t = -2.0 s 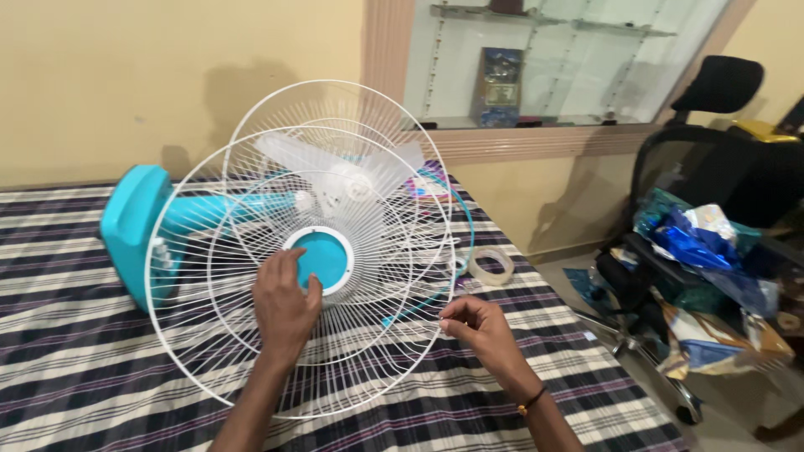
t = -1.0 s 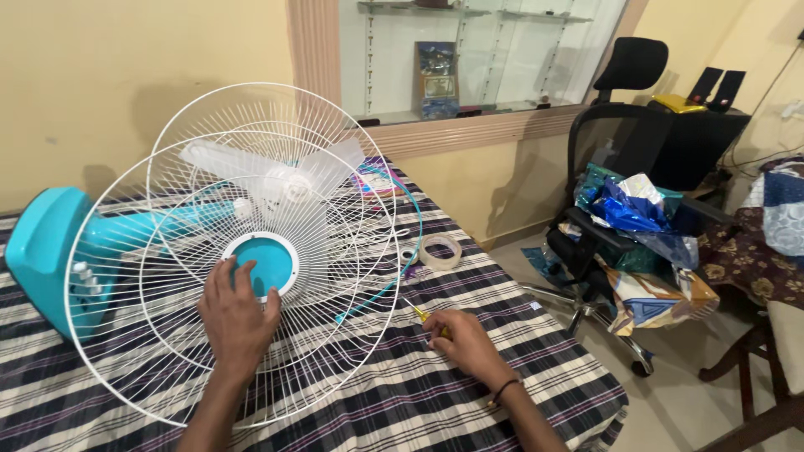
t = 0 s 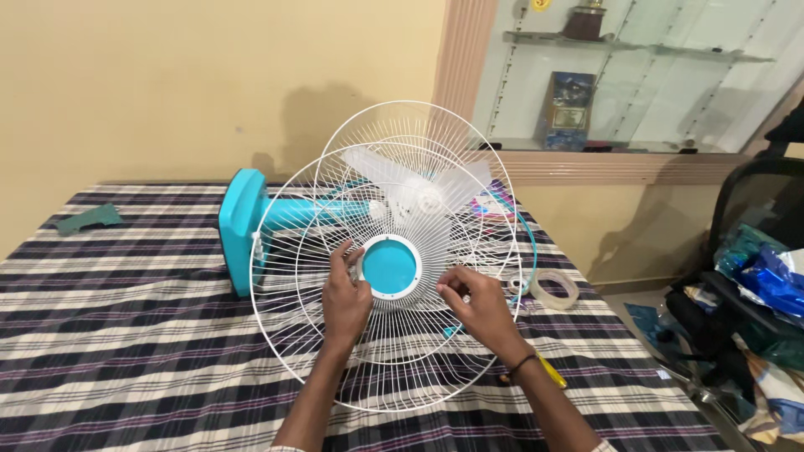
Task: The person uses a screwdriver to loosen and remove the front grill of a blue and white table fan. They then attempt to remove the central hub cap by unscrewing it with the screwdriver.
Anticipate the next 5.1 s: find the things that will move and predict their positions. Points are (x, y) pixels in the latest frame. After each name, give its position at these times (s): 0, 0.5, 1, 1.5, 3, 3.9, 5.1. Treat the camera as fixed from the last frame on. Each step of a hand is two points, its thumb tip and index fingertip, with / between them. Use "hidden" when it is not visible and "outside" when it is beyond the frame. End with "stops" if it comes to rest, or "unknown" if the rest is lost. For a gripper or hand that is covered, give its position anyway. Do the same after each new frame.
yellow-handled screwdriver: (548, 368) (548, 368) (536, 351) (579, 305) (420, 220) (418, 220) (391, 209)
left hand: (358, 287)/(343, 243) (378, 281)/(361, 250) (377, 283)/(357, 250) (374, 282)/(359, 249) (405, 306)/(358, 243) (406, 314)/(357, 243) (405, 313)/(357, 244)
right hand: (438, 287)/(439, 287) (519, 310)/(520, 308) (529, 371)/(538, 366) (565, 313)/(571, 310) (425, 227)/(440, 209) (421, 229)/(435, 211) (396, 215)/(401, 204)

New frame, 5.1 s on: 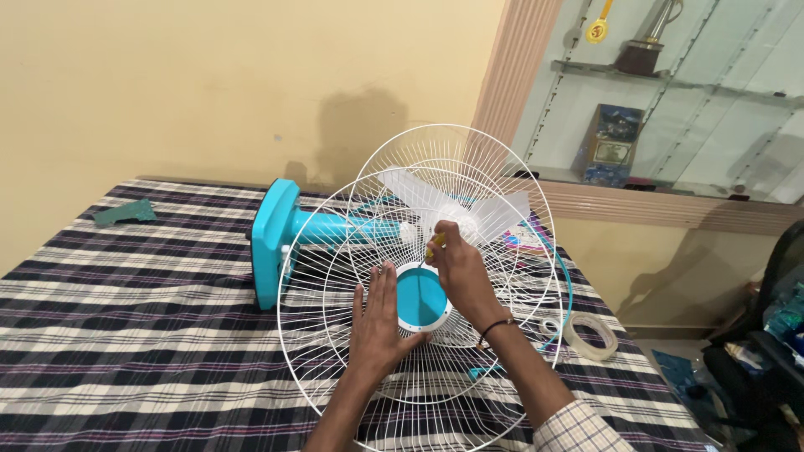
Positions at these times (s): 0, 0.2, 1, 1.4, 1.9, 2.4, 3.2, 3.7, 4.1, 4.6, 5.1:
left hand: (431, 345)/(387, 268) (428, 336)/(386, 266) (429, 328)/(387, 268) (433, 327)/(387, 268) (432, 326)/(387, 267) (425, 322)/(387, 264) (379, 287)/(358, 259) stops

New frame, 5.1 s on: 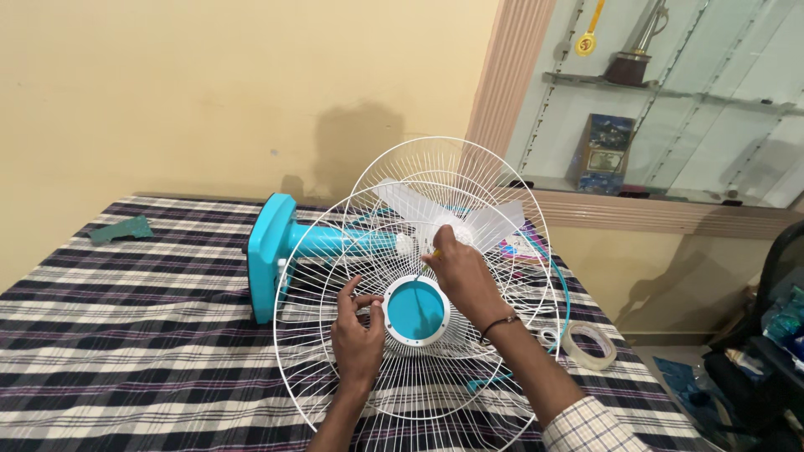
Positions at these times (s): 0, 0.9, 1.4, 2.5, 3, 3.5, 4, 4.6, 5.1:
yellow-handled screwdriver: (433, 256) (443, 263) (426, 262) (468, 264) (456, 268) (452, 269) (432, 258) (459, 262) (455, 272)
right hand: (422, 255)/(441, 245) (428, 256)/(454, 258) (416, 259)/(436, 253) (467, 257)/(477, 258) (452, 262)/(462, 262) (447, 263)/(457, 262) (427, 257)/(436, 249) (455, 258)/(456, 255) (450, 266)/(455, 267)

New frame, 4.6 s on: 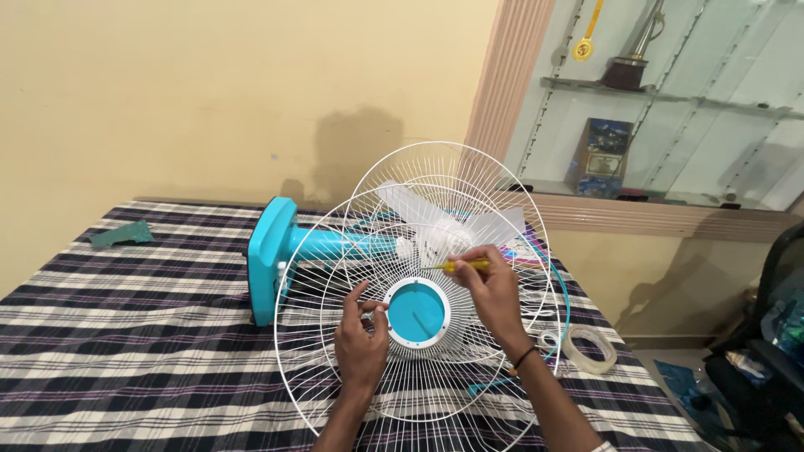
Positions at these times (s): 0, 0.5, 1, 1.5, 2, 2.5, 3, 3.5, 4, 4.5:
yellow-handled screwdriver: (460, 266) (456, 276) (452, 275) (431, 270) (448, 275) (456, 283) (452, 284) (439, 277) (464, 269) (462, 284)
left hand: (381, 308)/(363, 282) (380, 308)/(364, 282) (380, 307)/(363, 282) (380, 307)/(362, 281) (379, 308)/(363, 282) (380, 308)/(363, 282) (379, 309)/(362, 282) (380, 308)/(363, 283) (379, 308)/(363, 282) (400, 313)/(387, 283)
right hand: (456, 262)/(457, 259) (451, 270)/(456, 271) (447, 272)/(453, 269) (429, 269)/(438, 260) (445, 279)/(451, 266) (454, 277)/(458, 280) (450, 279)/(456, 281) (449, 278)/(445, 266) (460, 273)/(470, 266) (463, 286)/(465, 280)

